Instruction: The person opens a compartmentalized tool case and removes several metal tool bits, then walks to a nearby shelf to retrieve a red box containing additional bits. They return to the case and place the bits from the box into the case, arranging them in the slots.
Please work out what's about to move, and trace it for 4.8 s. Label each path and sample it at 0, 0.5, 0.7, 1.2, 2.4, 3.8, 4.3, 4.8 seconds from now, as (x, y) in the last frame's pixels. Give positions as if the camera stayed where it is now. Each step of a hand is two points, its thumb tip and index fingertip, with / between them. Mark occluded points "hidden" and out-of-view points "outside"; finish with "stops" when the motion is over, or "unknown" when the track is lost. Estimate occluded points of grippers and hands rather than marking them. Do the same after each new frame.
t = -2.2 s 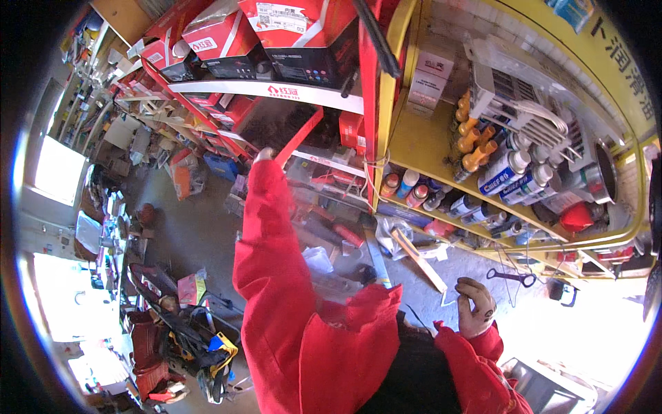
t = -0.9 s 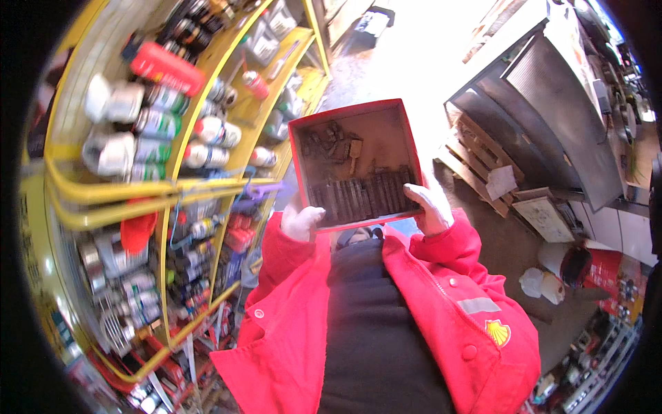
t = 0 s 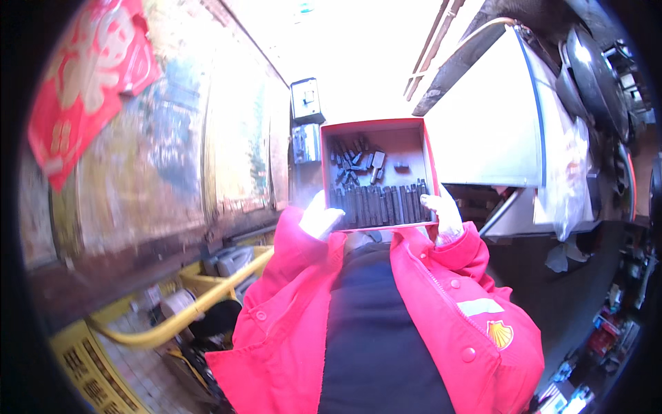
red cardboard box of bits: (378, 174) (392, 32) (423, 4) outside outside outside outside outside
left hand: (338, 212)/(342, 189) (359, 45)/(355, 39) (396, 6)/(393, 3) outside outside outside outside outside
right hand: (426, 198)/(421, 182) (429, 47)/(423, 44) (455, 21)/(449, 20) outside outside outside outside outside

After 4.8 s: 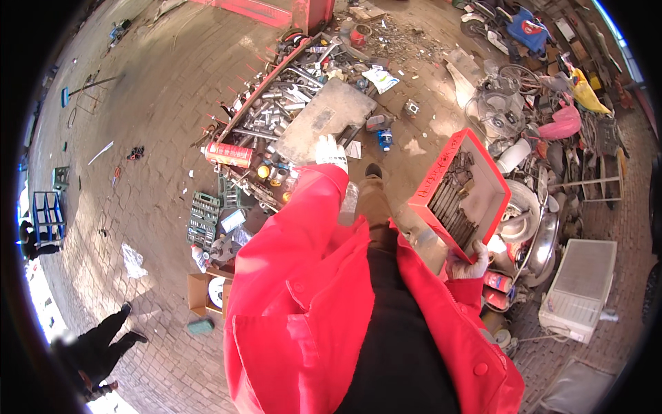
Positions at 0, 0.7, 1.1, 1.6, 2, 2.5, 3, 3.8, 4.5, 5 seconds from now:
red cardboard box of bits: (461, 195) (427, 78) (420, 72) (418, 82) (386, 94) (354, 156) (332, 221) (329, 223) (341, 196) (348, 194)
gray plastic tool case: (326, 122) (320, 132) (330, 114) (307, 117) (300, 123) stops
left hand: (337, 153)/(333, 147) (329, 156)/(318, 144) (302, 133)/(297, 126) (282, 105)/(271, 101) (373, 120)/(373, 121) (371, 183)/(368, 183) (360, 240)/(355, 239) (361, 243)/(358, 241) (370, 226)/(365, 224) (372, 215)/(366, 213)
right hand: (478, 242)/(477, 228) (464, 97)/(460, 93) (458, 90)/(452, 85) (453, 98)/(447, 94) (422, 104)/(418, 105) (382, 129)/(366, 126) (427, 144)/(413, 147) (439, 227)/(418, 246) (370, 159)/(349, 145) (368, 159)/(357, 147)

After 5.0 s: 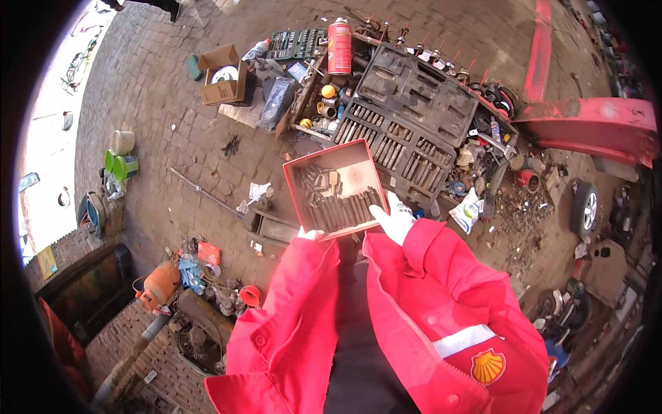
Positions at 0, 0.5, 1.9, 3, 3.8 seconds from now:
red cardboard box of bits: (336, 189) (342, 172) (328, 167) stops
left hand: (321, 219)/(323, 212) (326, 210)/(328, 202) (330, 199)/(332, 191) (319, 207)/(320, 200) (317, 211)/(317, 204)
right hand: (371, 208)/(389, 193) (380, 192)/(393, 178) (326, 156)/(321, 143) (341, 148)/(341, 144) (344, 151)/(343, 146)

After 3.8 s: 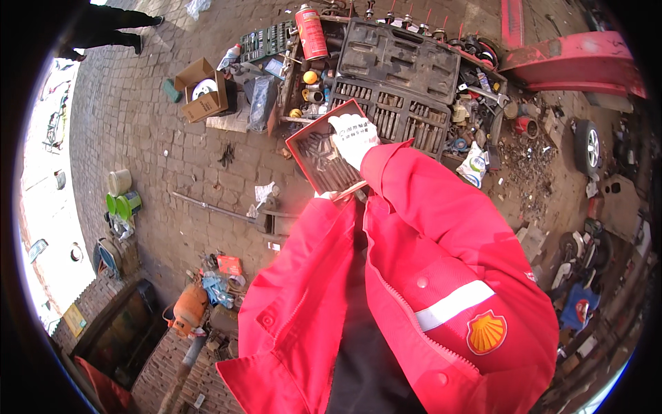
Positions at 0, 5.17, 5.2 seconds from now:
red cardboard box of bits: (325, 153) (296, 122) (296, 121)
left hand: (326, 198)/(324, 190) (303, 164)/(304, 160) (303, 161)/(304, 158)
right hand: (339, 132)/(338, 126) (422, 110)/(419, 104) (425, 112)/(421, 107)

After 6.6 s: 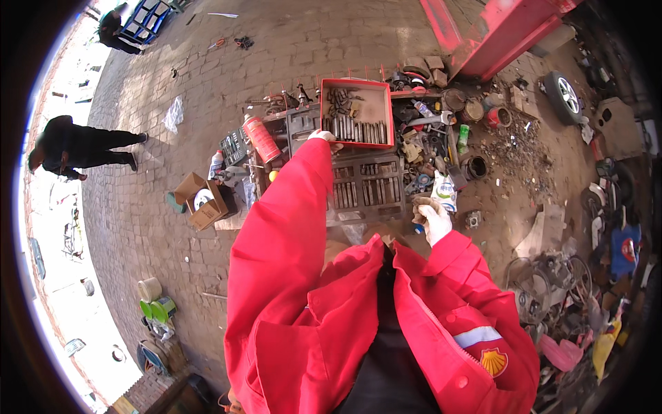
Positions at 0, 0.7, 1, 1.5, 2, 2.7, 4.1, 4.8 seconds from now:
metal tool bit: hidden hidden hidden (336, 235) (314, 241) (306, 234) hidden (337, 224)
metal tool bit: hidden hidden hidden hidden hidden (369, 184) (338, 213) (340, 216)
left hand: (332, 138)/(322, 133) (323, 148)/(323, 140) (354, 220)/(354, 200) (330, 243)/(333, 229) (305, 248)/(313, 238) (293, 234)/(303, 222) (328, 218)/(339, 213) (327, 229)/(337, 217)
right hand: (422, 206)/(418, 199) (398, 196)/(392, 190) (376, 204)/(365, 199) (339, 240)/(330, 240) (317, 252)/(313, 246) (370, 188)/(369, 179) (342, 209)/(335, 205) (345, 217)/(340, 208)

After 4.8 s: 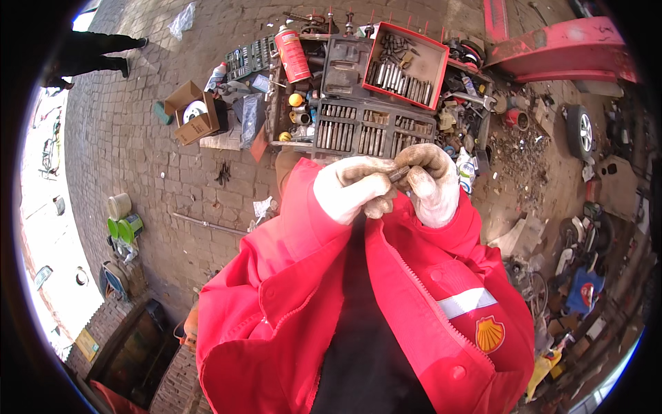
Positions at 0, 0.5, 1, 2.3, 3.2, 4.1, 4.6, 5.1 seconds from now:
metal tool bit: (391, 177) (383, 173) (388, 177) (387, 184) (388, 196) (383, 206) (378, 213) (378, 214)
metal tool bit: (403, 171) (396, 171) (398, 179) (396, 184) (395, 198) (388, 205) (383, 213) (384, 214)
left hand: (380, 180)/(390, 168) (372, 180)/(379, 163) (376, 182)/(386, 163) (376, 175)/(390, 180) (371, 190)/(389, 184) (369, 204)/(381, 193) (365, 209)/(378, 197) (365, 210)/(379, 198)
right hand: (413, 174)/(402, 162) (399, 182)/(394, 162) (399, 195)/(405, 171) (398, 199)/(400, 175) (395, 217)/(396, 193) (400, 221)/(386, 194) (388, 231)/(385, 210) (389, 230)/(381, 206)

